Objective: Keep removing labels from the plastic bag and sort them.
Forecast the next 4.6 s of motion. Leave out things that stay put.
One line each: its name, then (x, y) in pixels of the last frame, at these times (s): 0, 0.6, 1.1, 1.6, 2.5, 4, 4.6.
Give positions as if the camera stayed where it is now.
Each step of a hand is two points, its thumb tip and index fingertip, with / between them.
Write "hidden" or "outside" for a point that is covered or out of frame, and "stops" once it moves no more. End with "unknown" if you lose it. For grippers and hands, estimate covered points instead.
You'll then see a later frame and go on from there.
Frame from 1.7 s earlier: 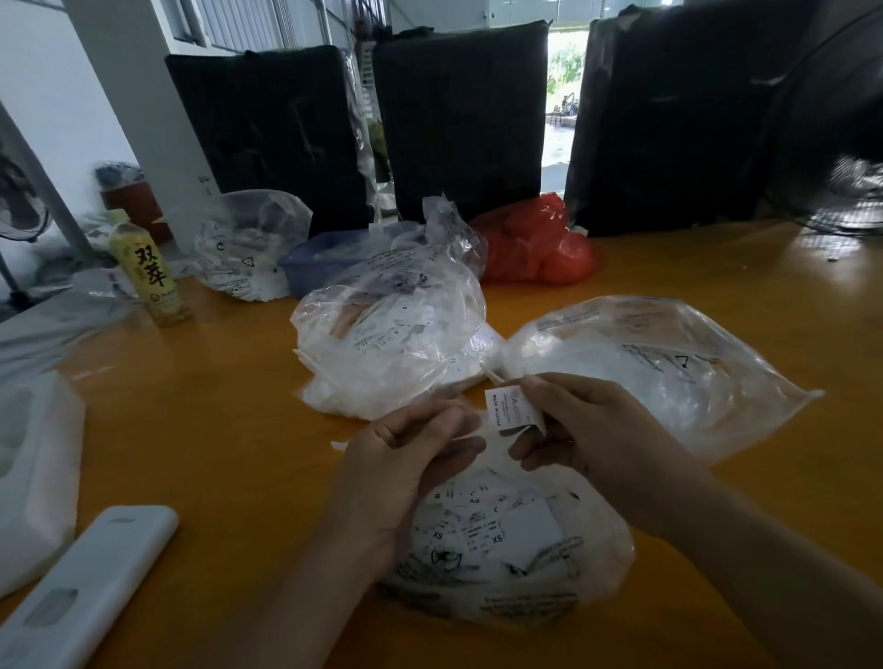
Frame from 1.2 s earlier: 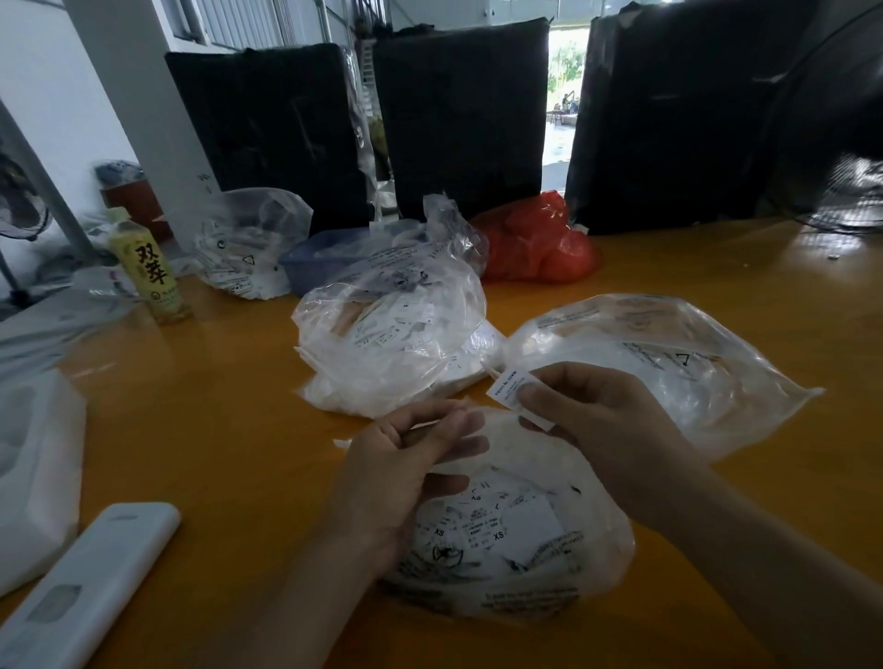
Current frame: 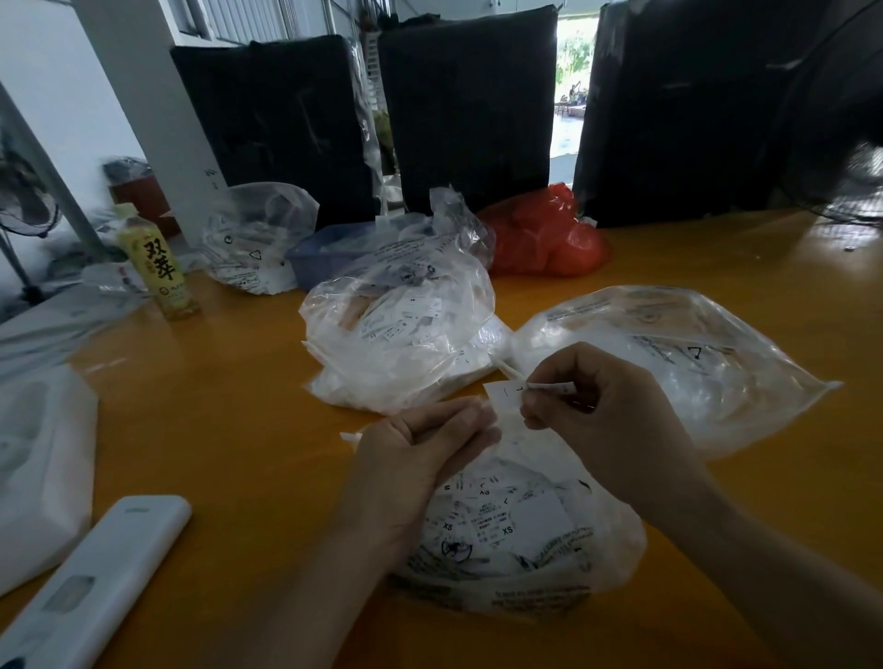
small white printed label: (524, 393) (521, 399) (507, 408) (482, 431) hidden hidden hidden
left hand: (483, 409)/(486, 397) (486, 413)/(486, 394) (484, 414)/(482, 394) (484, 412)/(483, 392) (417, 303)/(416, 336) (502, 405)/(503, 405) (484, 389)/(489, 381)
right hand: (527, 397)/(533, 391) (524, 399)/(529, 392) (519, 397)/(519, 379) (501, 421)/(495, 413) (636, 389)/(625, 375) (517, 395)/(522, 397) (526, 503)/(538, 486)

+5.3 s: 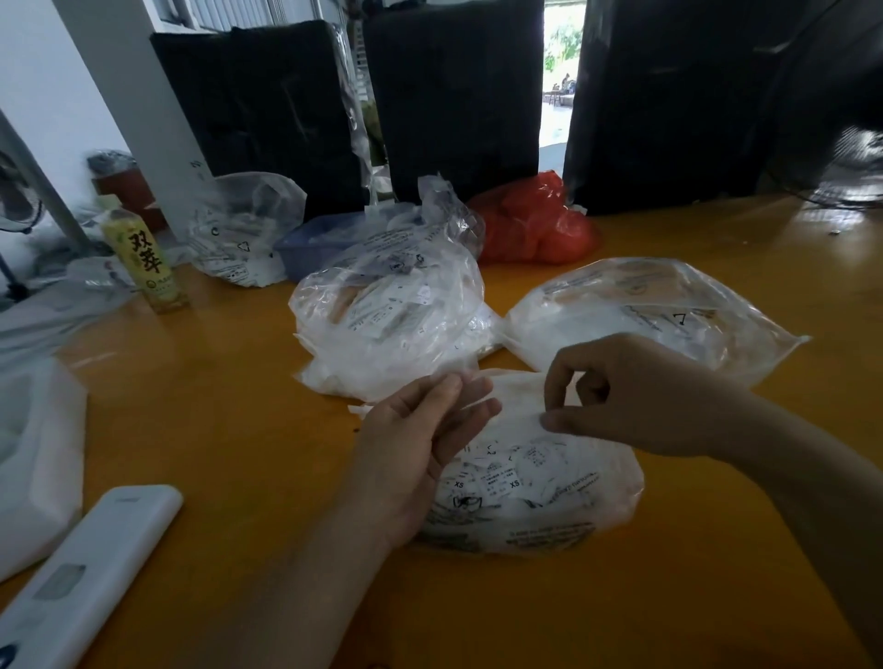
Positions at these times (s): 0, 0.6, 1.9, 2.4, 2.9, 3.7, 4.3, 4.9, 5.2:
small white printed label: hidden (523, 359) (514, 379) (493, 396) (482, 415) hidden hidden hidden hidden
left hand: (455, 378)/(475, 377) (474, 389)/(489, 381) (485, 401)/(479, 394) (489, 398)/(486, 392) (481, 392)/(482, 387) (388, 318)/(377, 330) (487, 388)/(500, 412) (516, 428)/(516, 451) (510, 422)/(512, 438)
right hand: (538, 420)/(555, 414) (528, 366)/(534, 334) (521, 373)/(527, 364) (503, 381)/(504, 379) (494, 399)/(488, 391) (502, 452)/(493, 432) (512, 405)/(505, 406) (634, 345)/(624, 352) (622, 349)/(629, 347)

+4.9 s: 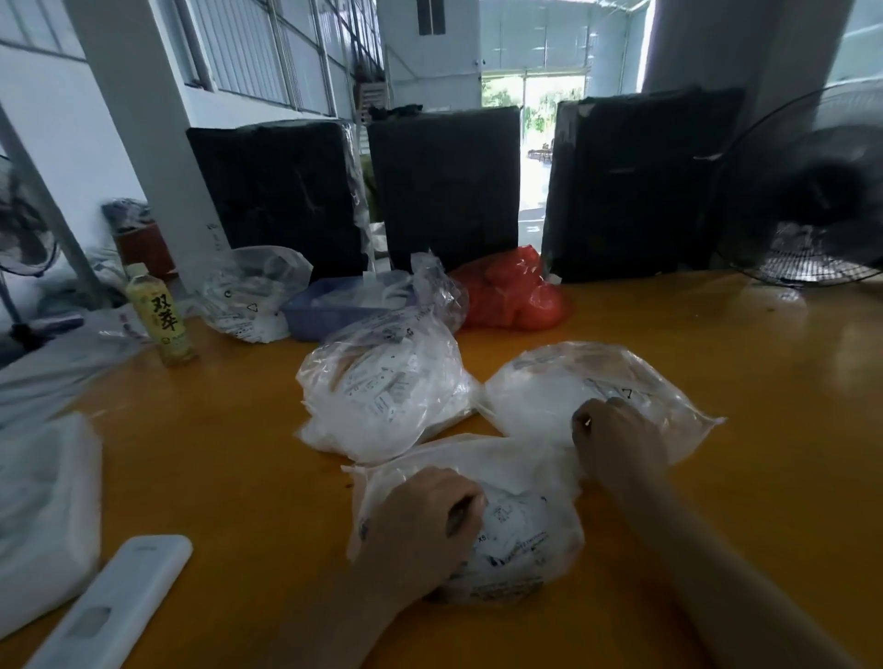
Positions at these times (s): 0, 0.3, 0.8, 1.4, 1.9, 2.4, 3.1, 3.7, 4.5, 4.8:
small white printed label: hidden hidden hidden hidden hidden hidden (485, 438) (511, 456) (498, 447) (488, 465)
left hand: (482, 490)/(482, 510) (477, 485)/(480, 498) (472, 467)/(463, 429) (448, 455)/(443, 447) (438, 444)/(443, 436) (430, 443)/(441, 436) (436, 440)/(446, 441) (443, 445)/(455, 442) (458, 458)/(467, 454) (461, 459)/(472, 454)
right hand: (586, 416)/(579, 421) (577, 419)/(581, 418) (544, 406)/(541, 402) (481, 475)/(479, 478) (462, 509)/(462, 496) (459, 543)/(445, 519) (500, 440)/(503, 433) (507, 440)/(504, 437) (498, 439)/(490, 426) (490, 460)/(476, 446)

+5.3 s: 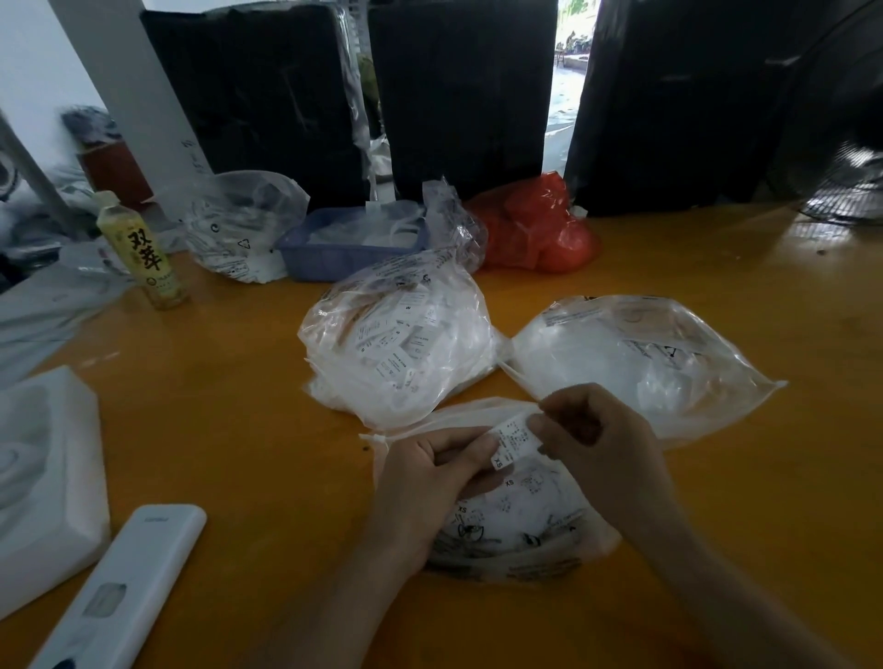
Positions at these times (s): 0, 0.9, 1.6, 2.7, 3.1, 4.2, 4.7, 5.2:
small white printed label: (513, 439) (397, 293) hidden hidden hidden hidden hidden hidden
small white printed label: hidden hidden hidden hidden (531, 459) (524, 412) (517, 421) (518, 435)
left hand: (497, 438)/(498, 423) (374, 293)/(383, 273) (399, 331)/(419, 297) (469, 407)/(469, 402) (476, 417)/(474, 401) (487, 431)/(481, 420) stops
right hand: (532, 421)/(540, 404) (531, 435)/(527, 432) (634, 386)/(626, 381) (500, 493)/(495, 469) (513, 462)/(507, 460) (541, 414)/(534, 415) (534, 420)/(528, 412) (525, 436)/(521, 430)

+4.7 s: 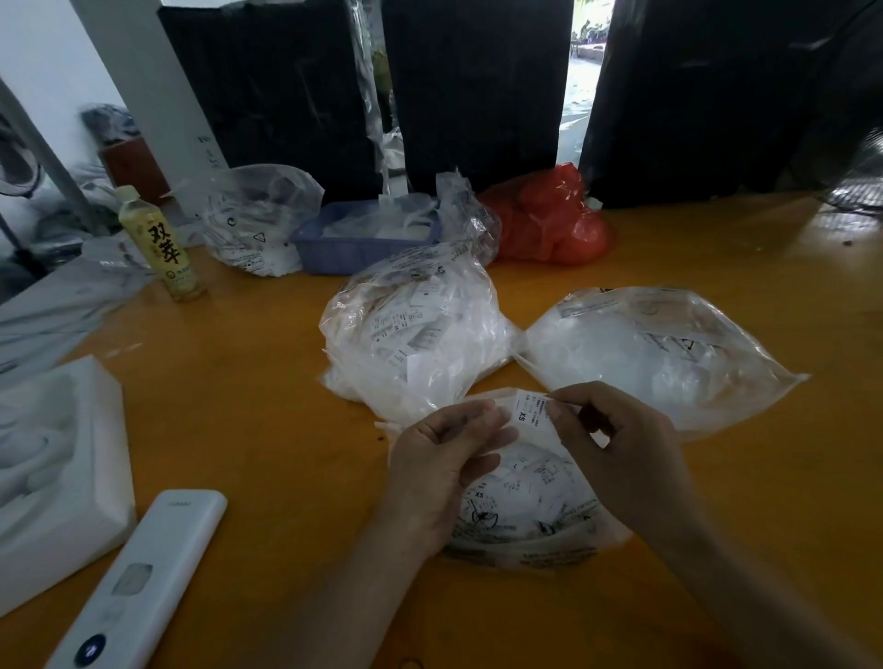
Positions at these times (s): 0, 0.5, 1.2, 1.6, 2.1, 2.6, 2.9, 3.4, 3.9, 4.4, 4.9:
small white printed label: (533, 411) (534, 425) (543, 426) (529, 437) (517, 432) (530, 419) (450, 341) hidden hidden hidden hidden
left hand: (506, 413)/(501, 403) (508, 416)/(501, 406) (512, 423)/(495, 417) (516, 427)/(501, 421) (514, 417)/(501, 410) (515, 420)/(517, 393) (442, 339)/(453, 318) (416, 333)/(424, 320) (532, 448)/(548, 455) (551, 438)/(562, 413) (529, 410)/(518, 385)
right hand: (550, 410)/(544, 402) (540, 426)/(536, 420) (546, 420)/(550, 421) (529, 437)/(528, 416) (526, 434)/(521, 418) (551, 416)/(546, 401) (556, 414)/(546, 400) (516, 500)/(501, 452) (643, 400)/(622, 378) (628, 370)/(632, 364) (558, 413)/(555, 442)

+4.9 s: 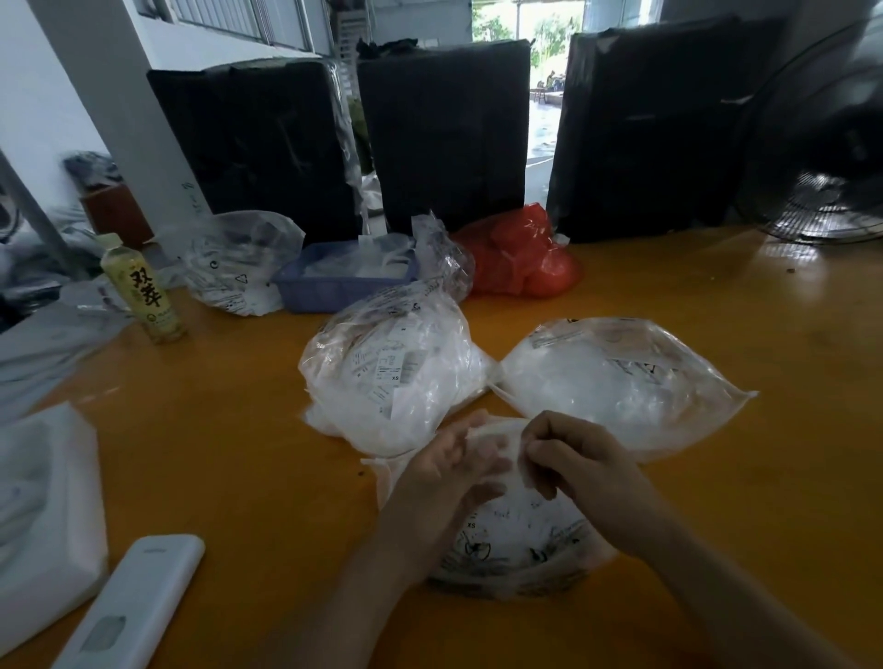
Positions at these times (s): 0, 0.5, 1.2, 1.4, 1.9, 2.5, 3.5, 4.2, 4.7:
small white printed label: hidden hidden hidden (542, 447) (545, 421) (564, 419) (518, 434) (480, 453) (478, 408)
left hand: (500, 438)/(491, 414) (493, 445)/(492, 445) (457, 431)/(466, 422) (455, 427)/(466, 420) (464, 437)/(468, 425) (465, 437)/(473, 429) (495, 448)/(492, 429) (488, 443)/(478, 428) (462, 417)/(473, 390)
right hand: (528, 440)/(526, 468) (510, 454)/(514, 463) (486, 494)/(483, 489) (523, 439)/(522, 446) (538, 426)/(539, 423) (542, 427)/(555, 404) (512, 449)/(519, 415) (505, 450)/(503, 447) (534, 424)/(535, 417)

